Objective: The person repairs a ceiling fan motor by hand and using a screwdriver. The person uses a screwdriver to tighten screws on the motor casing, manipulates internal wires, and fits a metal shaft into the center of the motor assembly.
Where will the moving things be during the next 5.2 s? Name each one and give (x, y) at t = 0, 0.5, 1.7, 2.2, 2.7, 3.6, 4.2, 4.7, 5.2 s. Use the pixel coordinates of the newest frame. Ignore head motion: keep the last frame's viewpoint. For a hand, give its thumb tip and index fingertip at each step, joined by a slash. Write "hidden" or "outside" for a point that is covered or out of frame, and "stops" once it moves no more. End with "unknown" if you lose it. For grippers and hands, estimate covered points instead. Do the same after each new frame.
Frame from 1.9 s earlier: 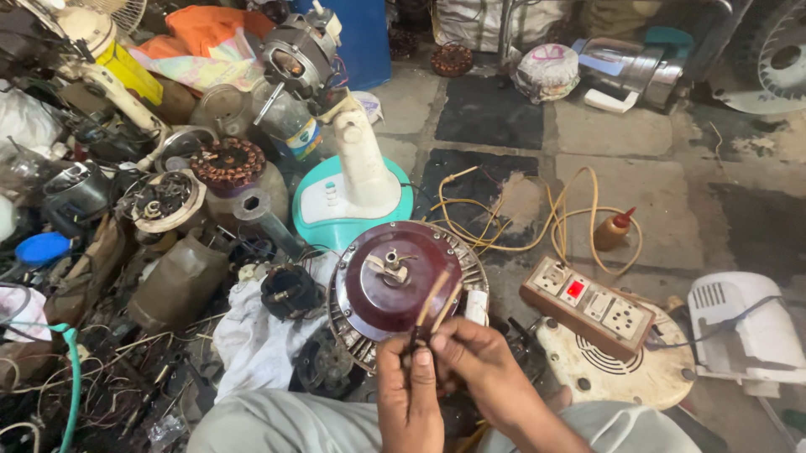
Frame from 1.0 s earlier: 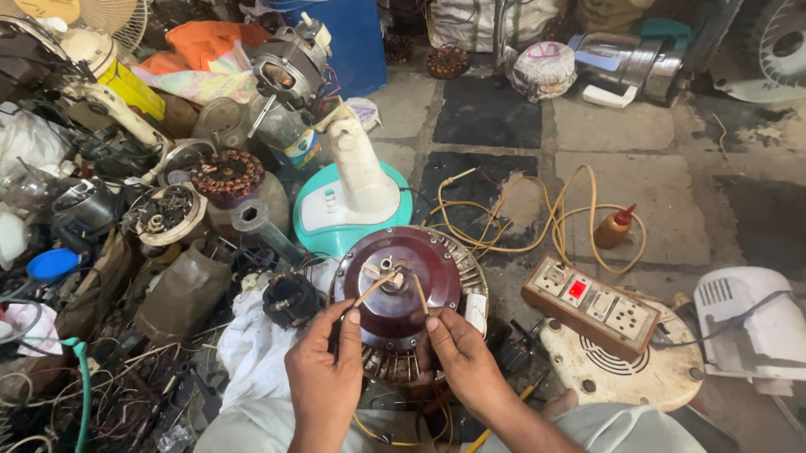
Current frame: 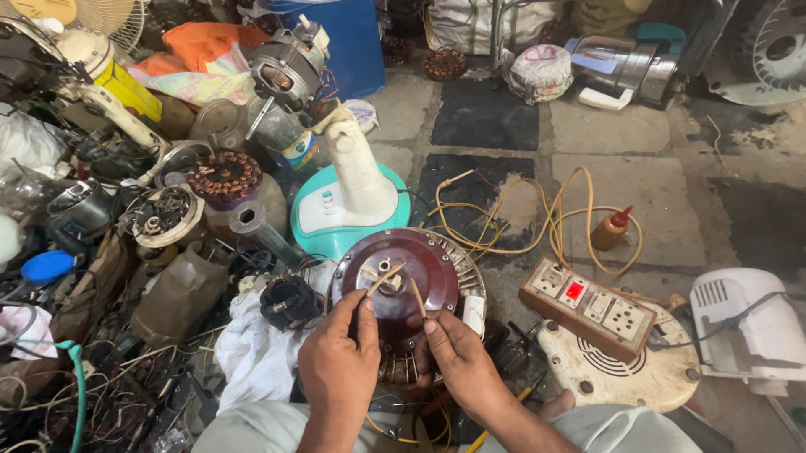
right hand: (429, 324)/(411, 328) (441, 329)/(425, 330) (432, 324)/(418, 327) (436, 323)/(421, 330) (434, 323)/(421, 334) (426, 327)/(411, 328) (433, 322)/(419, 334) (432, 322)/(423, 340) (434, 323)/(420, 328)

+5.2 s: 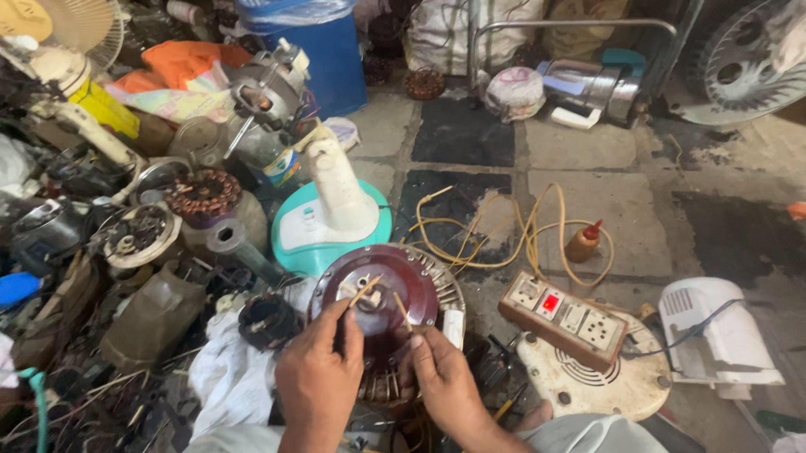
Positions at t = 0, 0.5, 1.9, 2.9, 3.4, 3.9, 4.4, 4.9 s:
test lead with two probes: (360, 294) (354, 294) (282, 390) (245, 385) (260, 371) hidden hidden hidden
yellow screwdriver with green handle: (501, 411) (501, 411) (501, 411) (501, 411) (501, 411) (501, 411) outside (532, 369)
left hand: (352, 315)/(344, 301) (348, 312)/(339, 300) (274, 407)/(279, 377) (232, 374)/(249, 357) (265, 383)/(253, 346) (311, 353)/(291, 311) (326, 331)/(304, 301) (327, 334)/(307, 306)
right hand: (413, 338)/(400, 344) (411, 341)/(402, 356) (409, 402)/(415, 375) (502, 284)/(514, 267) (475, 330)/(484, 324) outside outside/(417, 448) (541, 369)/(581, 339)

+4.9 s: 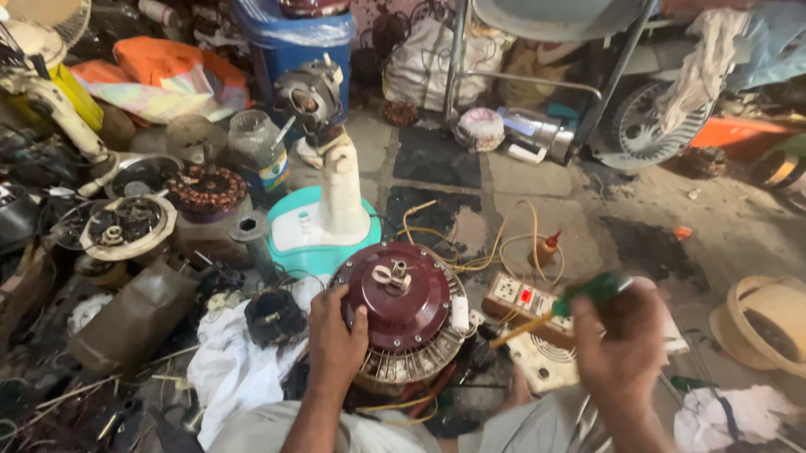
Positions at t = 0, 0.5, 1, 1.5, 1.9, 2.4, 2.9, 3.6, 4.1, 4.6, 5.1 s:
yellow screwdriver with green handle: (554, 315) (507, 224) (502, 211) (498, 218) (503, 228) (519, 238) (528, 246) hidden hidden hidden (518, 229)
left hand: (363, 310)/(345, 285) (449, 320)/(441, 288) (448, 302)/(440, 292) (452, 304)/(440, 292) (448, 305)/(442, 293) (440, 301)/(441, 290) (445, 302)/(445, 299) (445, 300)/(444, 294) (448, 299)/(444, 293) stops
right hand: (577, 300)/(604, 276) (582, 145)/(561, 138) (580, 151)/(556, 143) (566, 148)/(544, 174) (577, 153)/(554, 182) (571, 164)/(573, 210) (575, 191)/(576, 231) unknown

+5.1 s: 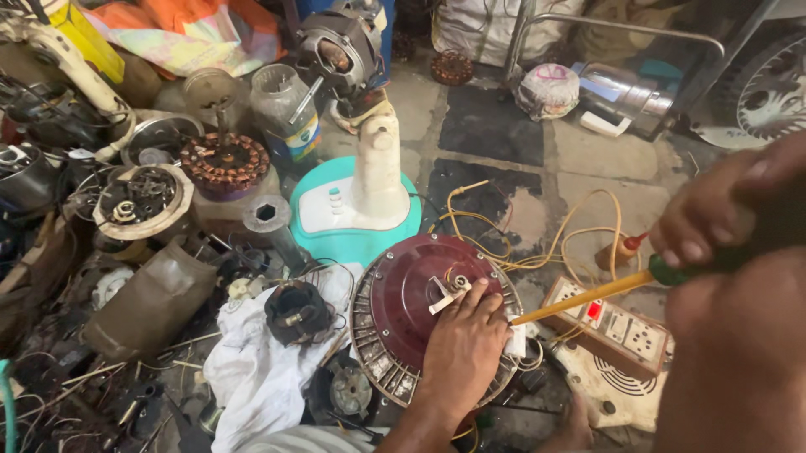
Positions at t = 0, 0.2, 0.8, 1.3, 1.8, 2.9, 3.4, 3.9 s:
yellow screwdriver with green handle: (640, 278) (632, 284) (631, 290) (647, 280) (646, 265) (616, 304) (726, 278) (609, 165)
left hand: (510, 332)/(499, 314) (510, 333)/(496, 316) (509, 333)/(497, 318) (512, 329)/(499, 310) (513, 332)/(502, 314) (514, 338)/(497, 320) (493, 358)/(489, 341) (520, 301)/(499, 250)
right hand: (782, 166)/(751, 215) outside/(748, 226) (778, 195)/(733, 223) (796, 179)/(761, 229) outside/(762, 197) outside/(708, 198) outside outside/(703, 52)

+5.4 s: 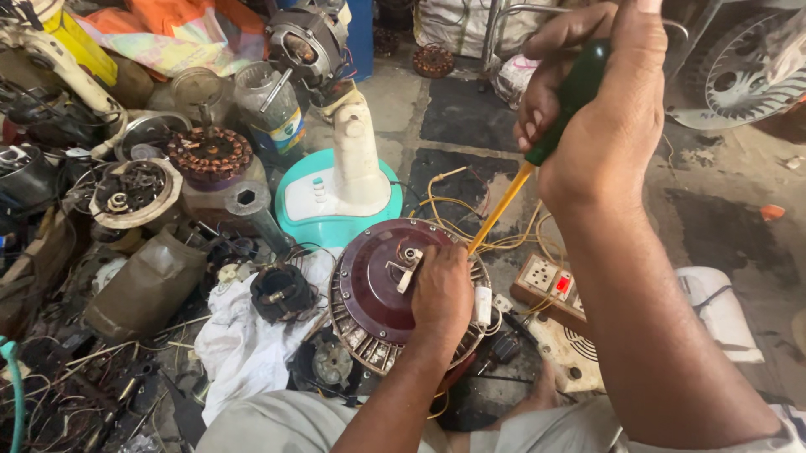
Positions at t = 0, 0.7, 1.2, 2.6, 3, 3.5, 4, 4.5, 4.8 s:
yellow screwdriver with green handle: (529, 166) (535, 173) (578, 198) (545, 184) (544, 183) (648, 184) (533, 160) (489, 138) (488, 136)
left hand: (469, 265)/(463, 255) (463, 268)/(467, 255) (467, 273)/(468, 256) (463, 265)/(469, 252) (466, 262)/(467, 248) (456, 304)/(464, 291) (453, 270)/(453, 210) (450, 266)/(446, 210) (450, 263)/(444, 211)
right hand: (665, 7)/(552, 70) (646, 35)/(600, 110) (656, 116)/(639, 142) (687, 58)/(604, 103) (691, 61)/(608, 123) outside/(805, 84) (696, 10)/(595, 53) outside/(506, 48) outside/(507, 43)

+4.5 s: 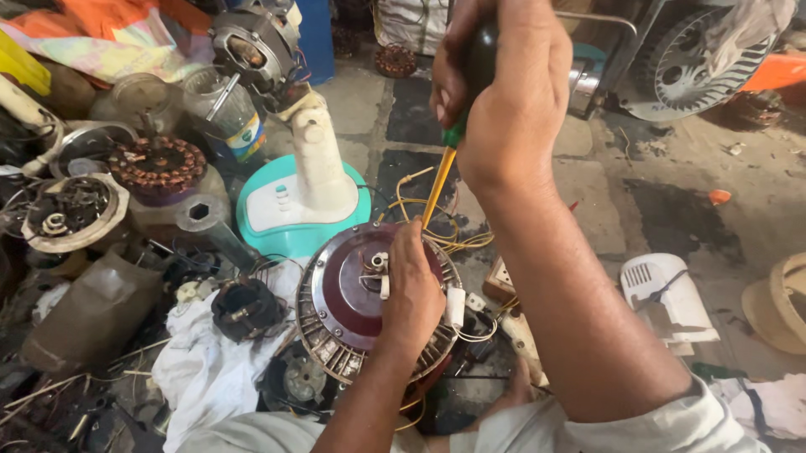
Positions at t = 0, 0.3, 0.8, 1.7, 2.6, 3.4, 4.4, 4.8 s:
yellow screwdriver with green handle: (451, 148) (450, 147) (454, 138) (488, 152) (494, 132) (499, 171) (536, 369) (524, 354)
maroon fan motor cover with shaft: (373, 283) (373, 283) (373, 283) (374, 272) stops
left hand: (425, 274)/(416, 218) (424, 271)/(415, 219) (426, 270)/(416, 217) (431, 253)/(432, 241) (427, 254)/(429, 245) (433, 260)/(429, 239) (390, 263)/(368, 237) (390, 257)/(362, 241)
right hand: outside/(463, 55) outside/(464, 49) outside/(479, 36) (559, 21)/(534, 75) (590, 1)/(550, 76) (638, 9)/(527, 79) (591, 406)/(580, 388) (570, 422)/(560, 389)

